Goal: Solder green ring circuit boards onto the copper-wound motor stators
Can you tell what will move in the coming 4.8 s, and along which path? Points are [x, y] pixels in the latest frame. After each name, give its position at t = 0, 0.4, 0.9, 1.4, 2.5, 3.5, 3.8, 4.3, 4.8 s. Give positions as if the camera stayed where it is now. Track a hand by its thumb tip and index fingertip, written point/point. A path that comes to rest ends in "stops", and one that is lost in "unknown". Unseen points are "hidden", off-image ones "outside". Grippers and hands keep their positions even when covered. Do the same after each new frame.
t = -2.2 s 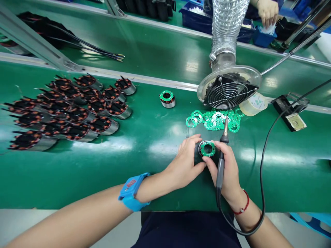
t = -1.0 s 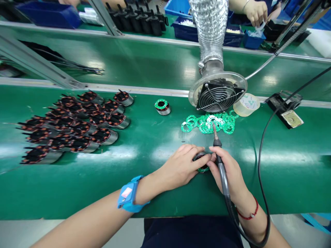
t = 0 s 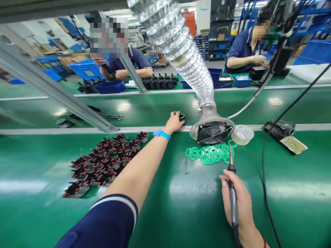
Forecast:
soldering iron: [233, 193] [235, 190] [235, 188] [225, 179] [221, 195] [249, 211] [249, 212] stops
stator with green ring board: [182, 118] [170, 118] stops
stator with green ring board: [175, 114] [163, 116] stops
copper-wound motor stator: [135, 155] [135, 155] [135, 155] [147, 160] [196, 191] [197, 174] [199, 175] stops
green ring circuit board: hidden hidden hidden [212, 172] [209, 182] [210, 178] stops
pile of green ring boards: [211, 154] [216, 154] stops
left hand: [184, 120]/[180, 112] [200, 170]/[201, 154] [170, 154]/[166, 149] [154, 162]/[147, 162] [194, 202]/[199, 185] [199, 182]/[203, 166] stops
right hand: [225, 183]/[222, 172] [226, 177]/[225, 168] [224, 185]/[224, 173] [217, 178]/[215, 168] [212, 189]/[206, 179] [227, 198]/[228, 193] stops

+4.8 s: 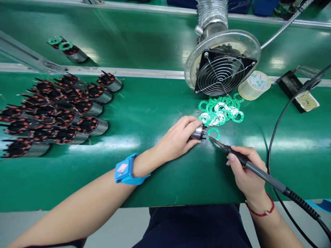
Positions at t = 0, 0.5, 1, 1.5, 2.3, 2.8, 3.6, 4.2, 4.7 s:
soldering iron: [251, 166] [241, 175] [247, 171] [248, 160] [252, 164] [252, 166] [275, 127] [236, 148] [226, 158]
copper-wound motor stator: [198, 132] [199, 133] [199, 134] [199, 133] [199, 134] [200, 135] [199, 134] [201, 147] [202, 148]
green ring circuit board: [214, 134] [214, 134] [214, 134] [214, 134] [214, 134] [214, 134] [214, 134] [213, 147] [216, 150]
left hand: [199, 139]/[204, 124] [199, 138]/[205, 126] [198, 138]/[204, 126] [198, 137]/[204, 127] [197, 137]/[205, 128] [197, 136]/[205, 128] [199, 139]/[204, 126] [203, 156]/[207, 142] [192, 149]/[190, 154]
right hand: [229, 154]/[230, 149] [225, 160]/[225, 156] [228, 157]/[229, 152] [228, 149]/[230, 144] [231, 153]/[232, 149] [232, 154]/[233, 151] [259, 118]/[262, 102] [220, 141]/[223, 127] [205, 157]/[214, 137]

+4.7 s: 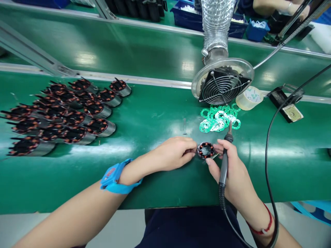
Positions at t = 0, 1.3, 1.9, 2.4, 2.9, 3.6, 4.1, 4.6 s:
soldering iron: [226, 160] [218, 154] [227, 155] [221, 150] [216, 153] [243, 168] [233, 157] [221, 151]
green ring circuit board: [216, 153] [208, 144] [209, 146] [208, 143] [203, 147] [202, 148] [203, 148] [210, 144]
left hand: [194, 152]/[192, 157] [198, 148]/[210, 137] [208, 151]/[216, 141] [203, 154]/[206, 135] [202, 146]/[198, 148] [194, 141]/[191, 145] [195, 141]/[192, 146] [192, 145]/[195, 145]
right hand: [207, 159]/[215, 141] [205, 151]/[210, 135] [216, 152]/[220, 139] [212, 152]/[209, 133] [199, 157]/[203, 135] [225, 163]/[222, 154] [219, 152]/[225, 132] [207, 151]/[211, 132]

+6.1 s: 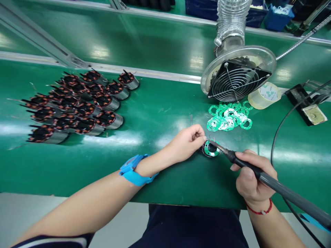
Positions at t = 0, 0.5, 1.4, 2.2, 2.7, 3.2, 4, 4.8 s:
soldering iron: [257, 172] [254, 161] [226, 157] [256, 172] [263, 172] [237, 152] [247, 156] [231, 157]
left hand: [206, 138]/[202, 141] [204, 139]/[202, 142] [209, 144]/[208, 147] [203, 139]/[202, 145] [204, 140]/[202, 145] [211, 159]/[213, 138] [213, 152]/[213, 134] [204, 140]/[209, 140]
right hand: [239, 168]/[234, 156] [239, 158]/[247, 140] [208, 157]/[212, 136] [241, 169]/[235, 155] [243, 164]/[243, 148] [224, 144]/[224, 130] [228, 150]/[236, 135] [214, 152]/[219, 135]

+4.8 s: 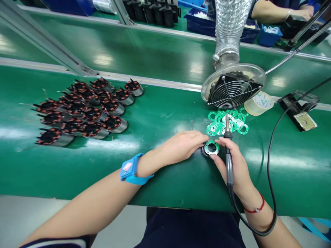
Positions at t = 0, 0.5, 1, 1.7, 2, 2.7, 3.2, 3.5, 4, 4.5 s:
soldering iron: [229, 160] [227, 160] [227, 158] [231, 158] [230, 158] [231, 156] [232, 157] [229, 153] [232, 150] [232, 144]
copper-wound motor stator: [210, 149] [210, 149] [210, 149] [213, 149] [213, 150] [218, 146] [204, 146] [177, 93] stops
copper-wound motor stator: [115, 124] [115, 124] [115, 124] [115, 124] [115, 124] [115, 124] [115, 124] [115, 124] [113, 122] [189, 141]
green ring circuit board: [212, 147] [211, 147] [211, 147] [216, 147] [215, 147] [219, 144] [205, 145] [177, 89] stops
left hand: [203, 144]/[208, 144] [202, 141]/[203, 146] [194, 149]/[207, 145] [204, 148]/[207, 146] [205, 148]/[204, 149] [205, 153]/[215, 144] [205, 151]/[210, 139] [180, 113]/[171, 90] [123, 132]/[118, 127] [180, 148]/[178, 133]
right hand: [213, 155]/[218, 139] [212, 155]/[215, 140] [212, 154]/[217, 139] [213, 154]/[221, 140] [212, 155]/[220, 141] [216, 151]/[225, 138] [215, 153]/[222, 139] [220, 147]/[220, 134] [223, 147]/[225, 136] [219, 142]/[229, 130]

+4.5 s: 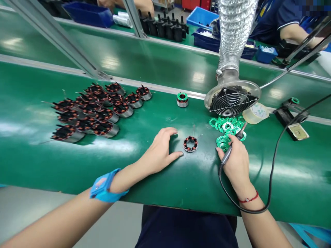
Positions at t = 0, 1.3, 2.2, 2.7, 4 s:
soldering iron: [231, 149] [244, 177] [234, 172] [232, 160] [222, 162]
copper-wound motor stator: [190, 144] [199, 150] [198, 150] [202, 157] [201, 152]
green ring circuit board: [222, 144] [212, 149] [212, 149] [214, 161] [211, 153]
left hand: [181, 150]/[181, 136] [200, 156]/[207, 146] [198, 155]/[206, 146] [204, 166]/[210, 154] [200, 158]/[209, 149]
right hand: [219, 147]/[228, 136] [227, 168]/[227, 163] [224, 163]/[221, 152] [220, 154]/[221, 142] [206, 158]/[216, 142]

